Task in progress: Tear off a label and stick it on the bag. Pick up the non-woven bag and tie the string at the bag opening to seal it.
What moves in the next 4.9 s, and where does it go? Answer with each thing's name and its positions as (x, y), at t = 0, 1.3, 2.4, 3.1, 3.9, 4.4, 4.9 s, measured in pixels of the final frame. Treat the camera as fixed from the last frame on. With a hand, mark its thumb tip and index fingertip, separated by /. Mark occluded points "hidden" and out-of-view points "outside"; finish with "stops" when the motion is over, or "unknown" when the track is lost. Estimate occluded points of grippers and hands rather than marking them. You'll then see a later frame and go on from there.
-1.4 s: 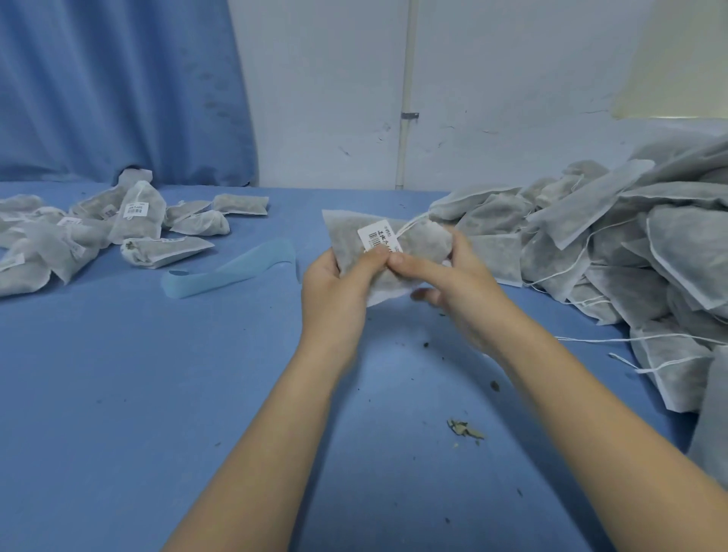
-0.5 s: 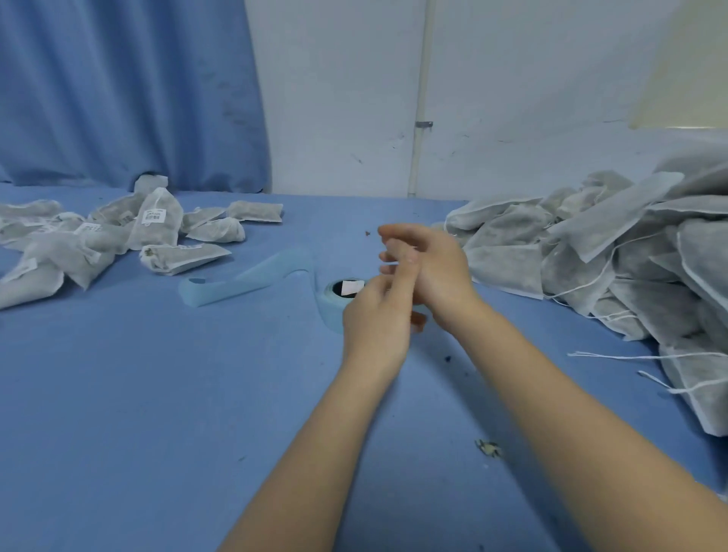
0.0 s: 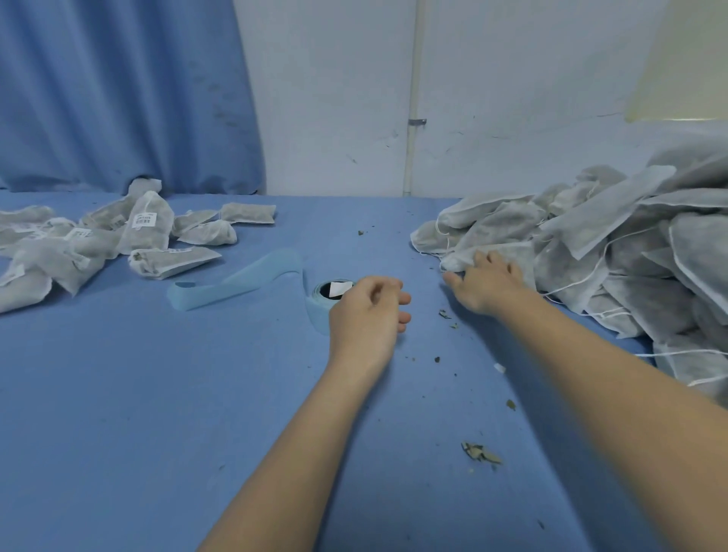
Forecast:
non-woven drawstring bag: (497, 258) (448, 318) (423, 312) (407, 315) (429, 323) (442, 361) (451, 361)
left hand: (389, 280)/(404, 282) (481, 319)/(443, 270) (437, 290)/(441, 294) (416, 283)/(427, 292) (437, 287)/(440, 301) (435, 299)/(446, 290) (440, 296)/(434, 296)
right hand: (449, 270)/(465, 262) (450, 307)/(441, 294) (483, 296)/(479, 292) (442, 300)/(462, 305) (449, 305)/(445, 309) (457, 298)/(455, 310) (451, 301)/(444, 311)

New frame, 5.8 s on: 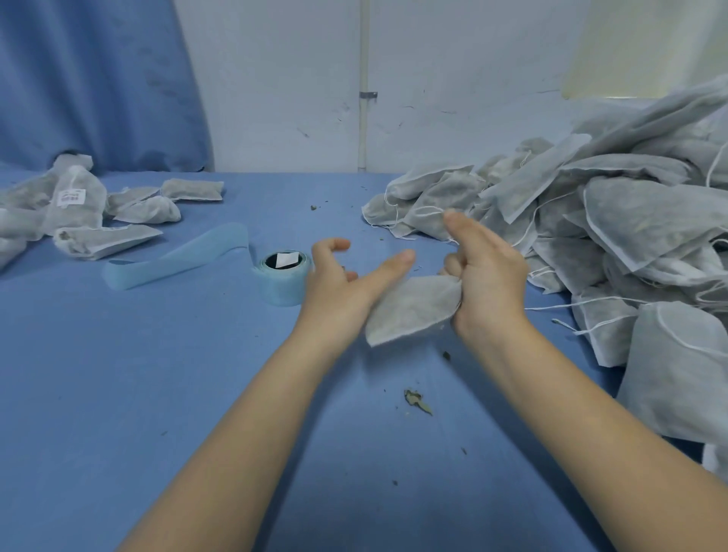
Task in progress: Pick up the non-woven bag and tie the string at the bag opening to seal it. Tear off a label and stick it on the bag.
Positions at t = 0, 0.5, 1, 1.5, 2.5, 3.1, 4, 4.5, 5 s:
non-woven drawstring bag: (414, 307) (388, 301) (308, 265) (270, 251) (262, 244) (266, 242) (275, 229) (327, 260) (346, 258)
white barcode label: hidden hidden hidden hidden (298, 280) (296, 281) (292, 285) (329, 260) (348, 251)
left hand: (411, 251)/(372, 250) (381, 235)/(406, 271) (291, 250)/(291, 249) (239, 239)/(247, 232) (231, 233)/(235, 233) (235, 233)/(238, 230) (247, 214)/(241, 213) (315, 237)/(324, 233) (346, 266)/(345, 243)
right hand: (439, 216)/(442, 228) (393, 264)/(396, 268) (360, 237)/(347, 240) (320, 283)/(296, 266) (276, 298)/(291, 262) (286, 285)/(299, 281) (298, 281)/(310, 284) (325, 252)/(339, 250) (337, 216)/(350, 221)

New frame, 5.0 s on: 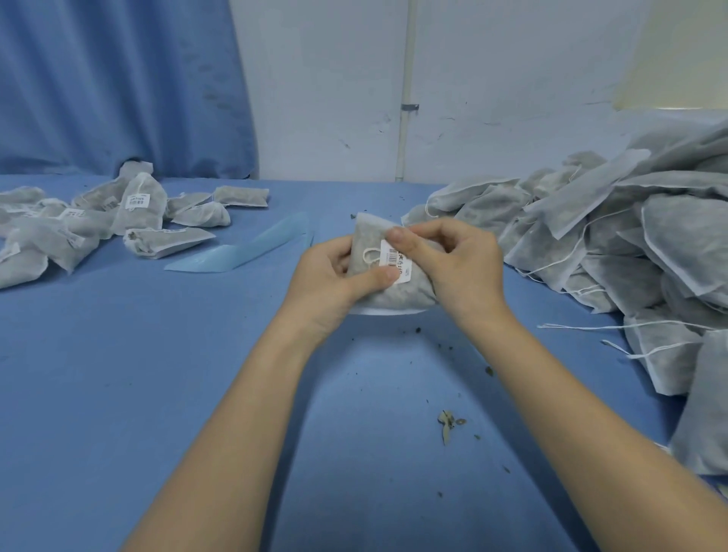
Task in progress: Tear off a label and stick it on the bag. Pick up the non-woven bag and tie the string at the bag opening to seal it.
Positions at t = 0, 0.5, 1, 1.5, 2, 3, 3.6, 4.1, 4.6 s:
non-woven drawstring bag: (389, 267) (340, 206) (198, 179) stops
non-woven drawstring bag: (588, 191) (588, 191) (588, 191) (590, 190) (456, 231) (435, 310) (384, 319) (389, 359) (381, 368)
white barcode label: (396, 262) (329, 185) hidden hidden hidden hidden hidden hidden hidden
left hand: (393, 276)/(393, 253) (330, 210)/(346, 225) (369, 224)/(388, 250) (419, 262)/(426, 265) (426, 246)/(427, 271) (416, 280)/(390, 221) (476, 298)/(467, 293) (416, 260)/(416, 267) (417, 266)/(423, 284)
right hand: (388, 227)/(400, 233) (324, 191)/(346, 192) (355, 225)/(343, 212) (523, 225)/(540, 209) (438, 248)/(437, 226) (462, 255)/(510, 292) (472, 245)/(468, 298) (435, 295)/(415, 253) (422, 298)/(394, 274)

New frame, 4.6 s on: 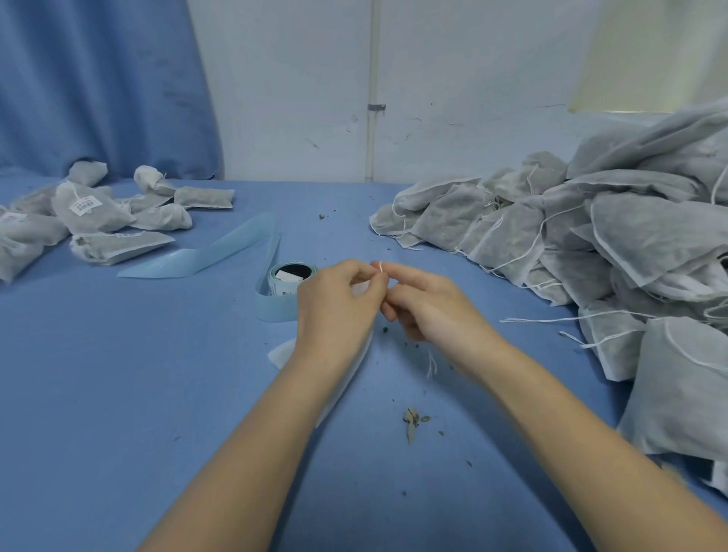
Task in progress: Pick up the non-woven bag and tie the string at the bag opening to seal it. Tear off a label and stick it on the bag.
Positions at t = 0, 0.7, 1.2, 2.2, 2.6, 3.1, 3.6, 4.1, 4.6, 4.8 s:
non-woven drawstring bag: (346, 370) (346, 373) (340, 381) (382, 349) (405, 377) (414, 315) (383, 293) (244, 258) (263, 260) (267, 264)
left hand: (381, 266)/(388, 283) (393, 278)/(409, 293) (377, 265)/(383, 279) (399, 266)/(409, 267) (352, 235)/(363, 238) (407, 291)/(419, 295) (388, 280)/(389, 279) (226, 243)/(218, 250) (245, 247)/(236, 255) (249, 254)/(240, 257)
right hand: (387, 298)/(358, 274) (393, 274)/(391, 292) (395, 268)/(393, 279) (403, 264)/(398, 270) (386, 258)/(392, 266) (447, 236)/(450, 242) (397, 280)/(400, 278) (322, 294)/(317, 252) (287, 308)/(318, 279) (287, 307)/(315, 278)

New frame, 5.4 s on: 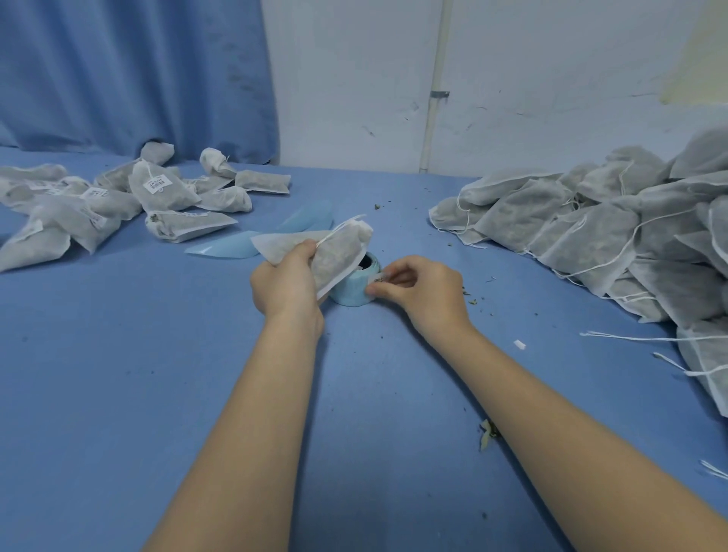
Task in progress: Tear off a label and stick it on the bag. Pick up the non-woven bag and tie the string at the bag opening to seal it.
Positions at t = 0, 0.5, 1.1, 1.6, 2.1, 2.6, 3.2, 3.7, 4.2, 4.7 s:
non-woven drawstring bag: (326, 253) (349, 237) (401, 244) (390, 238) (125, 198) stops
non-woven drawstring bag: (590, 245) (590, 245) (590, 245) (590, 245) (590, 245) (590, 245) (598, 233) (443, 267) (446, 280) (468, 305)
label roll with blue backing strip: (357, 281) (372, 273) stops
white barcode label: (377, 282) (380, 274) (425, 260) (404, 231) (136, 199) stops
left hand: (317, 244)/(312, 246) (350, 227)/(335, 229) (427, 275)/(410, 237) (407, 238)/(399, 228) (362, 195)/(382, 215) (438, 267)/(443, 269) (439, 273)/(449, 272) (455, 263)/(459, 255) (412, 252)/(411, 263) (497, 303)/(482, 247)
right hand: (365, 290)/(381, 281) (381, 272)/(385, 267) (414, 234)/(417, 215) (418, 245)/(443, 216) (338, 184)/(325, 203) (515, 259)/(521, 260) (544, 266)/(540, 261) (447, 269)/(429, 227) (502, 233)/(496, 290) (472, 249)/(464, 266)

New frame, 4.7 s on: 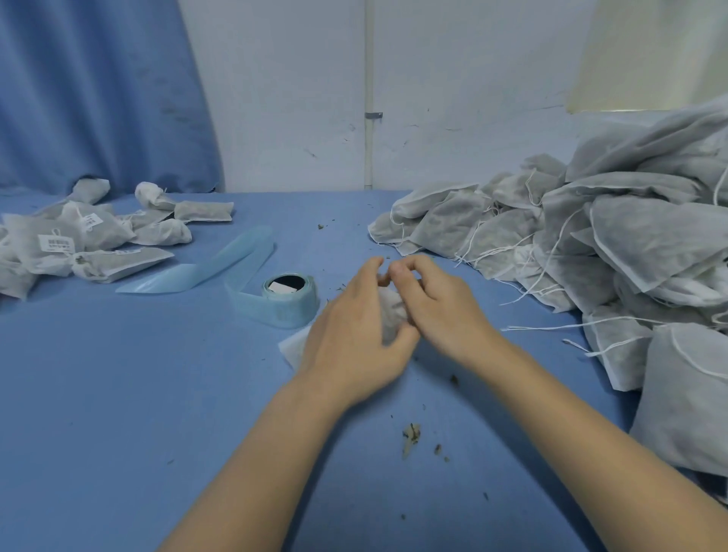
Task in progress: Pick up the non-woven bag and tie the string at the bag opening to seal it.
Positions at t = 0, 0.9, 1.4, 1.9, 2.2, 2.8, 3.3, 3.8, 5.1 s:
non-woven drawstring bag: (384, 316) (348, 298) (262, 369) (263, 375) (337, 348) (258, 355) (275, 364) (263, 368) (399, 303)
left hand: (411, 311)/(396, 261) (369, 275)/(379, 284) (367, 273)/(367, 285) (350, 272)/(361, 284) (349, 270)/(363, 276) (359, 282)/(362, 297) (363, 284)/(375, 289) (357, 266)/(357, 277) (392, 294)/(402, 291)
right hand: (389, 264)/(386, 280) (403, 269)/(394, 265) (381, 279)/(358, 255) (368, 287)/(370, 276) (364, 281)/(356, 292) (375, 292)/(371, 294) (376, 291)/(368, 293) (379, 280)/(378, 290) (443, 235)/(441, 236)

